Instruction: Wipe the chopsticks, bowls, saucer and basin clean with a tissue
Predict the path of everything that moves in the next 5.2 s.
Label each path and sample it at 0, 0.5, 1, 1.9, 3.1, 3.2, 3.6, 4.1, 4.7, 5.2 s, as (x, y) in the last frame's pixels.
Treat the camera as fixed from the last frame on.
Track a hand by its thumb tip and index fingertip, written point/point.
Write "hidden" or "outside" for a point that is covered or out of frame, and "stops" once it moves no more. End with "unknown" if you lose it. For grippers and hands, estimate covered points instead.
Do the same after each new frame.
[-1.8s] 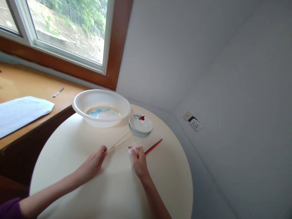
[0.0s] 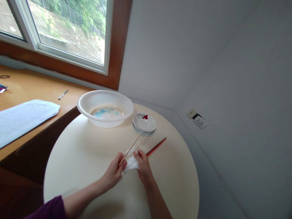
light wooden chopstick: (135, 150) (135, 149) (139, 157) (138, 158) (130, 149) (128, 151) (125, 158) (129, 150) (135, 150) (137, 151)
light wooden chopstick: (130, 149) (128, 149) (131, 152) (129, 149) (113, 137) (111, 137) (109, 134) (106, 132) (116, 138) (119, 140)
white tissue: (131, 162) (127, 162) (144, 151) (146, 146) (131, 162) (129, 163) (127, 169) (141, 156) (152, 149) (153, 150)
left hand: (128, 160)/(124, 164) (128, 159)/(125, 164) (130, 164)/(123, 170) (132, 166)/(123, 165) (118, 148)/(116, 153) (117, 147)/(115, 153) (116, 145)/(116, 148) (115, 143)/(112, 149) (121, 150)/(117, 157) (123, 152)/(120, 159)
right hand: (133, 152)/(135, 155) (128, 158)/(126, 158) (149, 147)/(148, 150) (151, 146)/(151, 148) (131, 154)/(130, 161) (129, 155)/(129, 163) (125, 160)/(129, 168) (143, 151)/(144, 159) (158, 147)/(155, 149) (157, 147)/(154, 150)

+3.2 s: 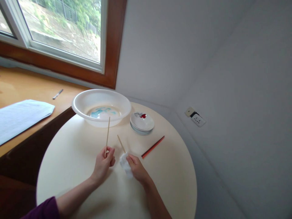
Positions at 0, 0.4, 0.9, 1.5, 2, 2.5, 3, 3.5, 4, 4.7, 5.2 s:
light wooden chopstick: (125, 151) (122, 159) (126, 150) (132, 150) (134, 151) (138, 154) (140, 152) (152, 156) (155, 158) (154, 150) (153, 150)
light wooden chopstick: (108, 137) (105, 134) (102, 132) (113, 138) (116, 140) (121, 145) (121, 144) (119, 145) stops
white tissue: (126, 164) (124, 170) (138, 156) (150, 149) (150, 149) (159, 154) (134, 164) (154, 155) (157, 156) hidden hidden
left hand: (114, 148)/(112, 153) (113, 146)/(113, 148) (111, 144)/(108, 150) (117, 150)/(114, 157) (120, 152)/(117, 159) (123, 156)/(121, 162) (123, 156)/(120, 161) (119, 149)/(119, 157) (116, 151)/(117, 158) (116, 151)/(116, 157) (117, 154)/(117, 158)
right hand: (126, 155)/(126, 163) (122, 160)/(127, 169) (140, 151)/(141, 159) (156, 146)/(153, 148) (155, 146)/(152, 149) (156, 147)/(155, 151) (132, 154)/(129, 151) (157, 150)/(153, 145) (161, 151)/(157, 149) (157, 151)/(157, 151) (156, 151)/(156, 150)

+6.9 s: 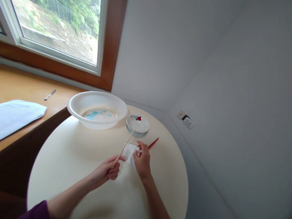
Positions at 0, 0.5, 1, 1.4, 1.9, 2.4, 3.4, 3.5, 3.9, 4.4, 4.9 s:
light wooden chopstick: (123, 149) (125, 149) (126, 151) (127, 153) (128, 152) (128, 152) (119, 150) (115, 149) (104, 147) (117, 149) (127, 156)
white tissue: (130, 153) (127, 152) (124, 158) (125, 160) (123, 158) (124, 153) (137, 149) (135, 150) (123, 157) (126, 153) (122, 161)
left hand: (120, 159)/(124, 161) (120, 159)/(122, 165) (120, 161)/(119, 167) (121, 162)/(119, 170) (121, 163)/(120, 171) (119, 157)/(118, 165) (109, 146)/(106, 151) (105, 145)/(103, 145) (116, 152)/(116, 153) (118, 155)/(115, 166) (123, 170)/(121, 171)
right hand: (137, 152)/(136, 142) (133, 149)/(133, 143) (126, 157)/(127, 154) (127, 159)/(128, 157) (119, 159)/(122, 157) (124, 153)/(123, 158) (136, 149)/(137, 154) (133, 151)/(134, 155) (121, 157)/(122, 162) (126, 153)/(124, 157) (120, 161)/(119, 164)

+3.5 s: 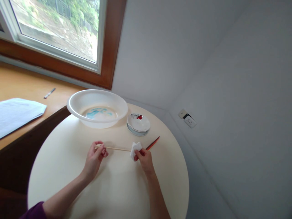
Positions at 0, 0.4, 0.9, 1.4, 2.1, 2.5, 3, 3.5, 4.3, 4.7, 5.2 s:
light wooden chopstick: (115, 148) (104, 147) (117, 149) (127, 155) (130, 157) (130, 157) (131, 159) (131, 161) (129, 157) (129, 155) (171, 155)
white tissue: (136, 150) (123, 156) (126, 152) (122, 161) (143, 149) (144, 148) (145, 150) (147, 154) (149, 154) (135, 164) (176, 165)
left hand: (105, 144)/(103, 144) (116, 151)/(117, 152) (119, 154)/(115, 166) (124, 170)/(122, 171) (123, 162)/(120, 168) (122, 163)/(119, 169) (123, 164)/(119, 171) (124, 167)/(119, 172) (122, 165)/(117, 172) (122, 164)/(120, 170) (123, 165)/(120, 166)
right hand: (134, 150)/(134, 155) (122, 156)/(122, 161) (127, 152)/(125, 156) (120, 160)/(119, 163) (143, 147)/(141, 149) (143, 145)/(140, 147) (144, 147)/(142, 148) (147, 149)/(145, 149) (146, 150)/(145, 154) (131, 157)/(125, 155) (172, 156)/(165, 157)

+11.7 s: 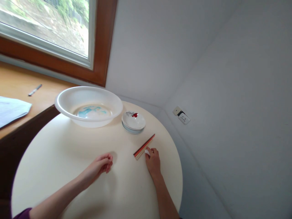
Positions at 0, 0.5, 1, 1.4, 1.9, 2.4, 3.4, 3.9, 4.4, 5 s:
white tissue: (147, 152) (147, 152) (147, 152) (147, 152) (149, 152) (151, 158) (116, 164) (143, 159) (153, 167) hidden
right hand: (148, 154)/(146, 147) (147, 154)/(146, 147) (146, 152)/(146, 147) (146, 152)/(146, 147) (148, 153)/(148, 147) (150, 153)/(148, 148) (120, 160)/(118, 160) (147, 153)/(147, 158) (152, 155)/(151, 147) (131, 154)/(134, 142)

